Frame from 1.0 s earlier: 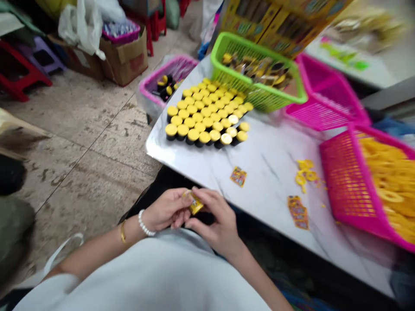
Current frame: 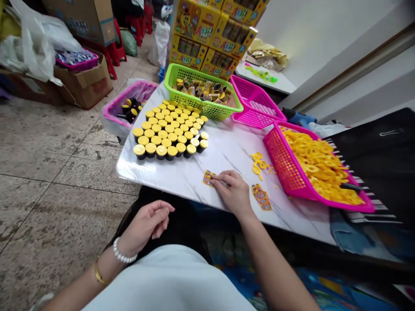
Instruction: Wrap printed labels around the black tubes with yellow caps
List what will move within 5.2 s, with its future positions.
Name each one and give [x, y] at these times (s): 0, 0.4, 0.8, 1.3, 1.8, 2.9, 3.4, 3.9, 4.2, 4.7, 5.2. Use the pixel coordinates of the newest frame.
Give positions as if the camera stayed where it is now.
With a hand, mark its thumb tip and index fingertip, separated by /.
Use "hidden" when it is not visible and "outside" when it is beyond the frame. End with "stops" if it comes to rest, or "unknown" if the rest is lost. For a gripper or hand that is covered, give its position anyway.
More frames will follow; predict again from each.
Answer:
black tube with yellow cap: [190, 150] [190, 150] [190, 150] [190, 150] [190, 150] [185, 177] [185, 177] [185, 180] [184, 179] [177, 192] [188, 189]
printed yellow label: [209, 178] [210, 178] [179, 199] [171, 199] [162, 200] [163, 180] [171, 177] [170, 181] [172, 179] [169, 191] [181, 187]
left hand: [171, 208]/[172, 213] [185, 199]/[182, 203] [176, 195]/[173, 196] [154, 193]/[155, 200] [156, 200]/[154, 204] [163, 175]/[155, 179] [174, 173]/[164, 177] [171, 175]/[164, 179] [172, 175]/[166, 179] [185, 198]/[181, 185] [186, 191]/[184, 183]
right hand: [213, 178]/[212, 178] [212, 177]/[212, 179] [188, 201]/[186, 200] [170, 199]/[171, 207] [159, 204]/[160, 210] [189, 176]/[183, 167] [186, 180]/[187, 171] [185, 182]/[187, 175] [186, 180]/[187, 173] [184, 199]/[183, 185] [197, 195]/[195, 188]

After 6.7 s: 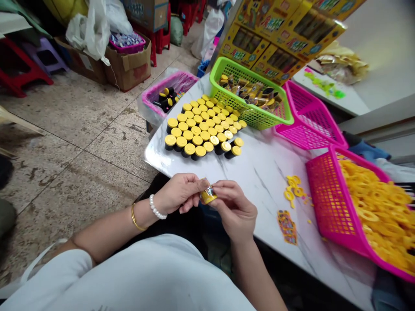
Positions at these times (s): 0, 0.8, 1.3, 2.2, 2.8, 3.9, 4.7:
black tube with yellow cap: [235, 152] [235, 152] [235, 152] [235, 152] [235, 152] [235, 152] [287, 135]
printed yellow label: hidden hidden hidden [217, 174] [222, 171] [233, 165] [280, 124]
printed yellow label: hidden hidden hidden [213, 184] [222, 184] stops
left hand: [213, 179]/[201, 191] [213, 182]/[205, 177] [221, 192]/[209, 191] [216, 177]/[208, 188] [221, 172]/[211, 183] [239, 167]/[229, 168] [299, 119]/[265, 125]
right hand: [211, 197]/[214, 194] [341, 123]/[341, 113] [295, 217]/[289, 216] [219, 181]/[220, 181] [250, 182]/[247, 178] [245, 166]/[236, 177] [325, 133]/[305, 128]

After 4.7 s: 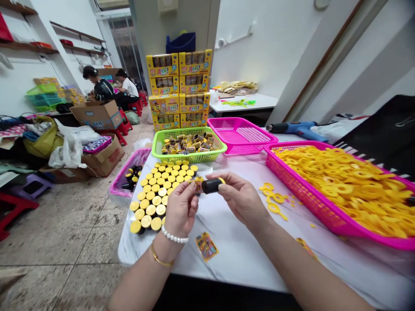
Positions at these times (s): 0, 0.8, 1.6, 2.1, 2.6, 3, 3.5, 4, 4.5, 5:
black tube with yellow cap: [213, 185] [217, 191] [217, 193] [209, 195] [203, 194] [205, 198] [204, 204] hidden hidden hidden
printed yellow label: [198, 185] [201, 191] [203, 192] [199, 195] [199, 196] [207, 201] [206, 207] hidden hidden hidden
printed yellow label: [206, 247] [206, 247] [206, 247] [206, 247] [206, 247] [206, 247] [206, 247] [206, 247] [205, 250] [198, 256]
left hand: [201, 182]/[194, 186] [202, 188]/[197, 194] [199, 188]/[197, 192] [208, 195]/[200, 191] [208, 191]/[203, 189] [213, 193]/[200, 198] [204, 198]/[203, 209] [193, 225]/[199, 224] [186, 241]/[187, 239] [190, 254]/[186, 252]
right hand: [220, 184]/[215, 179] [215, 193]/[223, 188] [214, 197]/[220, 189] [212, 202]/[210, 190] [214, 200]/[209, 195] [212, 207]/[210, 195] [214, 210]/[210, 201] [202, 183]/[199, 177] [203, 239]/[199, 235] [198, 249]/[193, 248]

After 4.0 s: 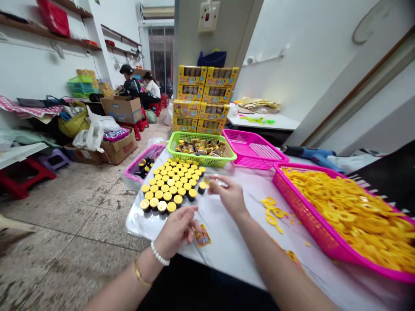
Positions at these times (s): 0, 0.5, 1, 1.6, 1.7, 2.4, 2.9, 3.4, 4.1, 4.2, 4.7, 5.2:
black tube with yellow cap: [202, 187] [202, 187] [202, 187] [202, 187] [202, 187] [202, 187] [202, 187] [205, 185] [210, 188] [209, 185] [191, 203] [192, 202]
printed yellow label: [202, 236] [200, 233] [194, 232] [182, 229] [184, 224] [182, 230] [178, 231] [170, 224] [180, 226] [181, 222] [177, 207] [179, 206]
left hand: [196, 204]/[199, 209] [188, 216]/[188, 218] [189, 227]/[185, 227] [177, 228]/[178, 226] [175, 229]/[173, 222] [171, 232]/[172, 237] [171, 233]/[171, 235] [169, 221]/[167, 227] [178, 219]/[172, 222] [177, 217]/[171, 222] [172, 202]/[169, 206] [176, 203]/[172, 205]
right hand: [209, 175]/[207, 171] [200, 224]/[198, 220] [196, 226]/[192, 224] [180, 229]/[181, 240] [181, 228]/[182, 239] [178, 233]/[177, 245] [176, 237]/[174, 242] [196, 194]/[197, 190] [201, 191]/[202, 181] [202, 188]/[204, 183] [189, 209]/[187, 197] [188, 206]/[190, 198]

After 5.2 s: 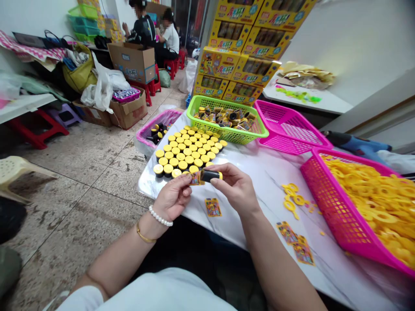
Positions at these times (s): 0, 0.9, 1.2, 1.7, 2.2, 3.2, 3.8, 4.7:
black tube with yellow cap: [211, 176] [197, 189] [194, 184] [192, 185] [195, 192] hidden hidden hidden
printed yellow label: [196, 179] [187, 187] [190, 183] [189, 185] [194, 189] hidden hidden hidden
printed yellow label: [213, 207] [213, 207] [213, 207] [213, 207] [213, 207] [213, 207] [213, 202] [184, 198]
left hand: [194, 175]/[189, 176] [195, 187]/[191, 182] [199, 184]/[195, 177] [200, 191]/[196, 178] [193, 185]/[193, 191] [195, 196]/[198, 197] [201, 198]/[197, 203] [186, 192]/[182, 197]
right hand: [210, 180]/[212, 172] [197, 198]/[199, 183] [201, 189]/[199, 176] [197, 190]/[199, 185] [201, 194]/[202, 189] [239, 136]/[244, 122] [219, 198]/[216, 198] [207, 168]/[218, 171]

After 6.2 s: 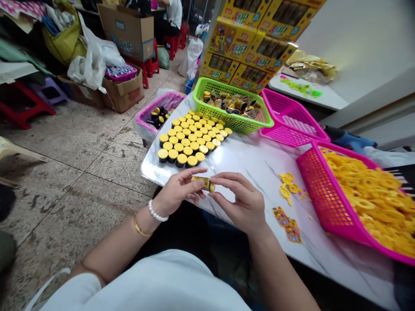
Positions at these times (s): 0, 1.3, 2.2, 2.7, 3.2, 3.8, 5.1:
printed yellow label: hidden hidden [282, 212] [208, 189] [201, 192] [190, 195] [176, 193]
left hand: [207, 184]/[208, 175] [217, 175]/[211, 172] [221, 183]/[216, 184] [213, 193]/[206, 194] [188, 189]/[190, 195] [178, 193]/[180, 189] [176, 196]/[173, 198]
right hand: [212, 191]/[210, 182] [279, 83]/[284, 74] [282, 210]/[285, 220] [211, 196]/[212, 202] [207, 188]/[203, 205] [196, 194]/[195, 209] [179, 198]/[181, 211]

